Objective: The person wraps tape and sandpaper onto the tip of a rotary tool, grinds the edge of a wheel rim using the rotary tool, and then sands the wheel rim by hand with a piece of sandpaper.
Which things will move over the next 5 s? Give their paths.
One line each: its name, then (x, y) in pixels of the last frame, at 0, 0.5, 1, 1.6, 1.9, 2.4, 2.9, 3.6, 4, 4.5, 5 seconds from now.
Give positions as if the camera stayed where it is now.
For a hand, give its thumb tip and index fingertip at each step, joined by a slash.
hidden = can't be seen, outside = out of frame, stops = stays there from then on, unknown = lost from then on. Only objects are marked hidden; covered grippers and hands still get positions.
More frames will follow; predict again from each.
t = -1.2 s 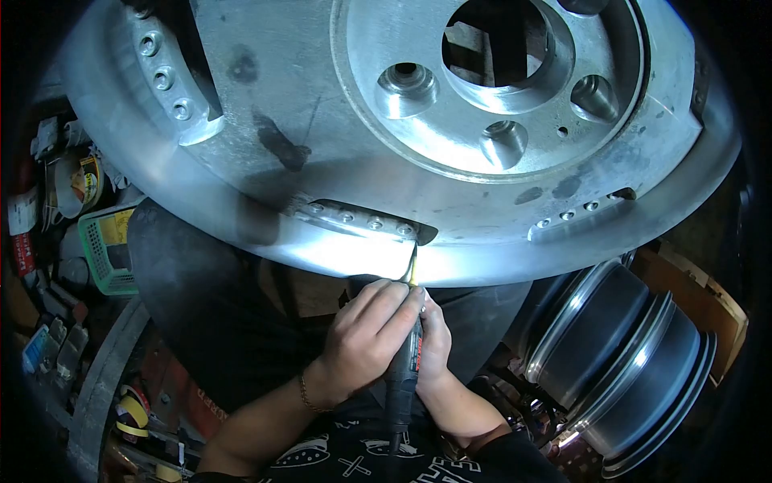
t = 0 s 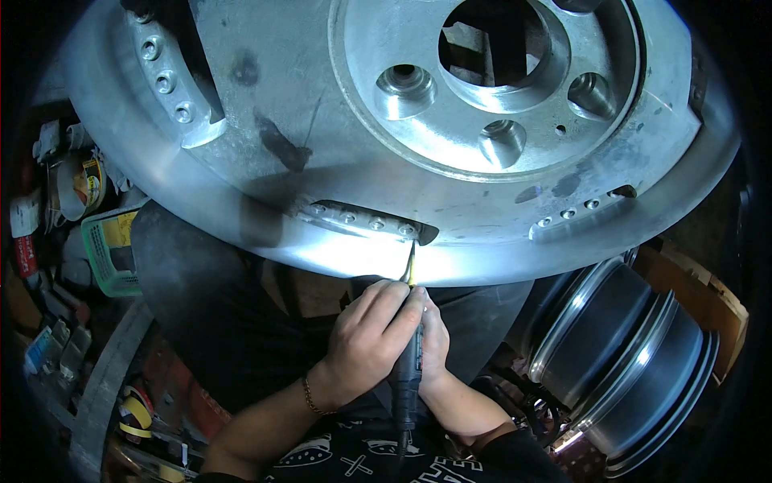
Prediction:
black rotary tool with yellow-taped tip: (408, 356) (370, 379) (318, 430) (267, 451) (248, 467) (232, 445) (199, 392) (202, 370) (205, 437) (228, 449) (222, 395)
flat metal blade: hidden hidden hidden hidden hidden hidden hidden hidden (165, 413) (274, 418) (265, 382)
left hand: (408, 315)/(421, 290) (379, 337)/(389, 318) (314, 387)/(310, 400) (249, 416)/(233, 441) unknown
right hand: (430, 296)/(400, 289) (413, 324)/(384, 338) (351, 448)/(302, 448) (311, 475)/(275, 457) outside/(263, 465) outside/(228, 443) (231, 449)/(218, 410) (230, 418)/(213, 393) (242, 448)/(228, 417) (294, 425)/(281, 401) (284, 402)/(281, 393)

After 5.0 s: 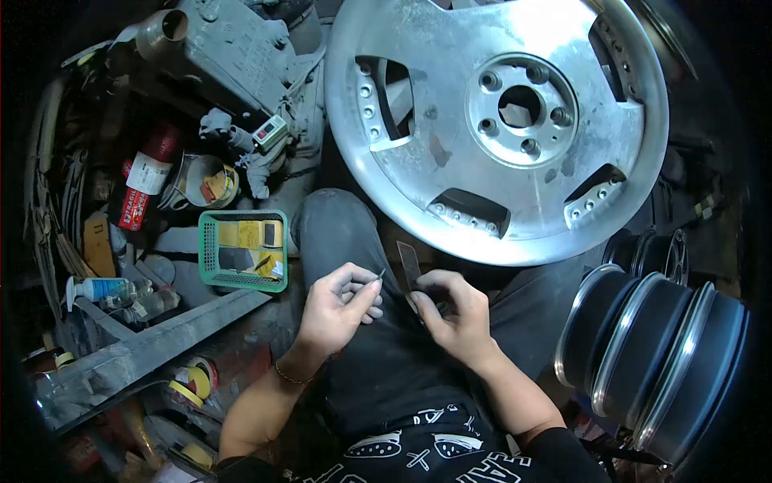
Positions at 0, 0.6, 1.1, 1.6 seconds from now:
flat metal blade: (411, 270) (406, 290) (405, 288) (415, 297)
left hand: (377, 282)/(377, 281) (392, 291)/(388, 295) (394, 292)/(389, 298) (397, 290)/(392, 291)
right hand: (417, 296)/(422, 277) (422, 308)/(424, 292) (423, 313)/(422, 295) (418, 302)/(420, 288)

